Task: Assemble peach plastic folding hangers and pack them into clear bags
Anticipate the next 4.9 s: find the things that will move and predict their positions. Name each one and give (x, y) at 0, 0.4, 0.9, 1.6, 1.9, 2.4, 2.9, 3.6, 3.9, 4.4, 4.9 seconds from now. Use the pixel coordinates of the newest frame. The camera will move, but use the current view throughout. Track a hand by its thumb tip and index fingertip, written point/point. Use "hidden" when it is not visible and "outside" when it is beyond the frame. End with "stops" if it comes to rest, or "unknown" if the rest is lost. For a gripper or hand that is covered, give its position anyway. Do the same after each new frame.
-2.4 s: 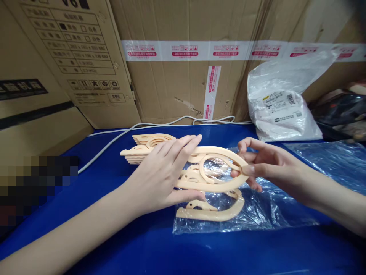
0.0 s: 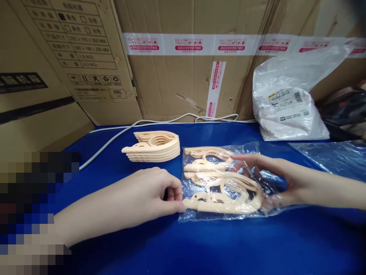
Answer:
peach folding hanger: (224, 194) (219, 194) (217, 192) (213, 185) stops
peach folding hanger: hidden hidden hidden hidden hidden (154, 140) (155, 140) (155, 140) (176, 145) (206, 167) (206, 168)
clear bag of peach hangers: (230, 184) (229, 183) (229, 181) (228, 177) (229, 177) (227, 178) (227, 178) (232, 178) (235, 180) stops
left hand: (185, 205)/(175, 213) (187, 208)/(177, 213) (187, 208)/(179, 214) (184, 199)/(174, 207) (170, 155)/(162, 150) (154, 155)/(154, 124) (155, 157)/(155, 130) (153, 153)/(154, 128) (178, 166)/(179, 129) (203, 197)/(203, 141) (201, 192)/(205, 143)
right hand: (262, 204)/(233, 159) (255, 203)/(229, 165) (249, 202)/(227, 165) (241, 195)/(224, 167) (249, 191)/(227, 160) (245, 191)/(228, 164) (247, 191)/(229, 169) (251, 169)/(234, 147) (251, 148)/(239, 137) (232, 162)/(220, 144) (232, 167)/(220, 147)

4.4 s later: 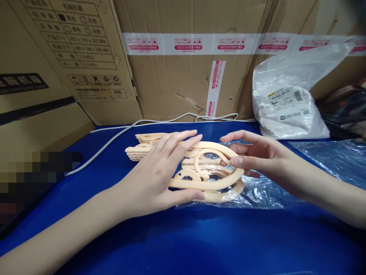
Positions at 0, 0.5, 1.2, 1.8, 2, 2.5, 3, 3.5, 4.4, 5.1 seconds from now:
peach folding hanger: (206, 165) (206, 166) (207, 174) (208, 177) (208, 177) (209, 173) (230, 154) (283, 146) (232, 163) (214, 164)
clear bag of peach hangers: (243, 189) (243, 189) (243, 189) (243, 189) (243, 189) (243, 189) (243, 189) (243, 189) (232, 178) (233, 177)
left hand: (202, 195)/(203, 140) (200, 190)/(204, 142) (202, 198)/(206, 145) (205, 199)/(211, 150) (205, 201)/(211, 151) (207, 196)/(206, 148) (211, 201)/(209, 136) (194, 181)/(201, 145) (191, 181)/(195, 166) (190, 176)/(195, 167)
right hand: (231, 160)/(219, 142) (231, 166)/(219, 146) (232, 171)/(217, 151) (234, 173)/(218, 152) (234, 174)/(218, 155) (226, 196)/(215, 152) (238, 177)/(225, 134) (284, 151)/(266, 132) (253, 176)/(235, 147) (241, 172)/(226, 140)

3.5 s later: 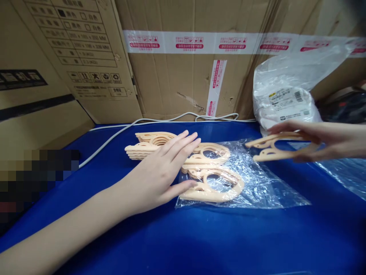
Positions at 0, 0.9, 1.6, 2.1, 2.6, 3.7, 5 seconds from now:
peach folding hanger: (283, 147) (232, 163) (215, 164) (211, 163) (210, 162) hidden hidden
clear bag of peach hangers: (234, 177) (233, 178) (233, 176) (234, 176) (233, 176) (247, 171) (214, 159)
left hand: (194, 180)/(201, 144) (191, 180)/(195, 165) (190, 175)/(195, 166) (191, 176)/(194, 168) (191, 176)/(194, 169) (265, 217)/(252, 175) (232, 196)/(231, 188)
right hand: (284, 151)/(267, 132) (254, 176)/(236, 147) (241, 171)/(227, 140) (239, 165)/(227, 137) (237, 165)/(227, 139) (246, 135)/(238, 126) (223, 164)/(208, 144)

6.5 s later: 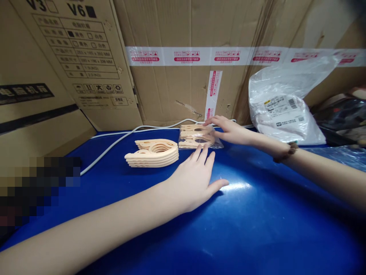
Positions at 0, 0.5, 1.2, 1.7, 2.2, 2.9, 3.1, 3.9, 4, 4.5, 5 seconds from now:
clear plastic bag: hidden (343, 157) (333, 182) (268, 202) (234, 209) (232, 206) (232, 207) (233, 211) (232, 210) (234, 212) (233, 205)
left hand: (230, 182)/(214, 152) (161, 164)/(160, 125) (214, 221)/(223, 186) (218, 218)/(220, 182) (205, 205)/(200, 171) (202, 239)/(193, 173) (191, 237)/(184, 175) (185, 226)/(179, 175) (185, 222)/(179, 173) (181, 217)/(187, 165) (161, 168)/(162, 132)
right hand: (212, 134)/(203, 127) (234, 140)/(220, 135) (267, 152)/(279, 164) (263, 202)/(232, 175) (236, 226)/(208, 174) (257, 190)/(253, 177) unknown

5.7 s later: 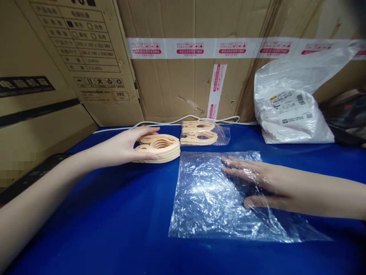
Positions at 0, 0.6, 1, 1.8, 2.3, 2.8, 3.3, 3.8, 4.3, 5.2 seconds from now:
peach folding hanger: (156, 141) (183, 157) (192, 168) (212, 183) (259, 152) (252, 184) (238, 177) (220, 174) (214, 172) (212, 172)
clear plastic bag: (229, 197) (207, 218) (210, 214) (210, 214) (212, 213) (227, 221) (240, 208) stops
left hand: (159, 157)/(160, 129) (188, 181)/(190, 138) (196, 190)/(199, 145) (212, 210)/(211, 156) (186, 230)/(194, 162) unknown
right hand: (250, 206)/(223, 170) (235, 220)/(218, 189) (243, 179)/(237, 178) (232, 214)/(218, 164) (268, 166)/(253, 136) (271, 197)/(241, 161) (255, 183)/(238, 140) (242, 181)/(229, 146) (237, 177)/(227, 146) (239, 171)/(229, 147)

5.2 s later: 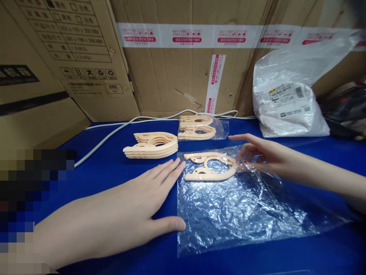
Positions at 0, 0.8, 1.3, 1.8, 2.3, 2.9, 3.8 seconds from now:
left hand: (178, 226)/(183, 167) (200, 179)/(199, 152) (200, 180)/(199, 154) (199, 178)/(198, 152) (198, 176)/(196, 151) (197, 177)/(197, 150) (159, 152)/(158, 126)
right hand: (239, 165)/(228, 141) (236, 169)/(226, 144) (235, 168)/(225, 144) (235, 166)/(225, 143) (235, 160)/(226, 143) (234, 161)/(226, 142) (247, 179)/(234, 142)

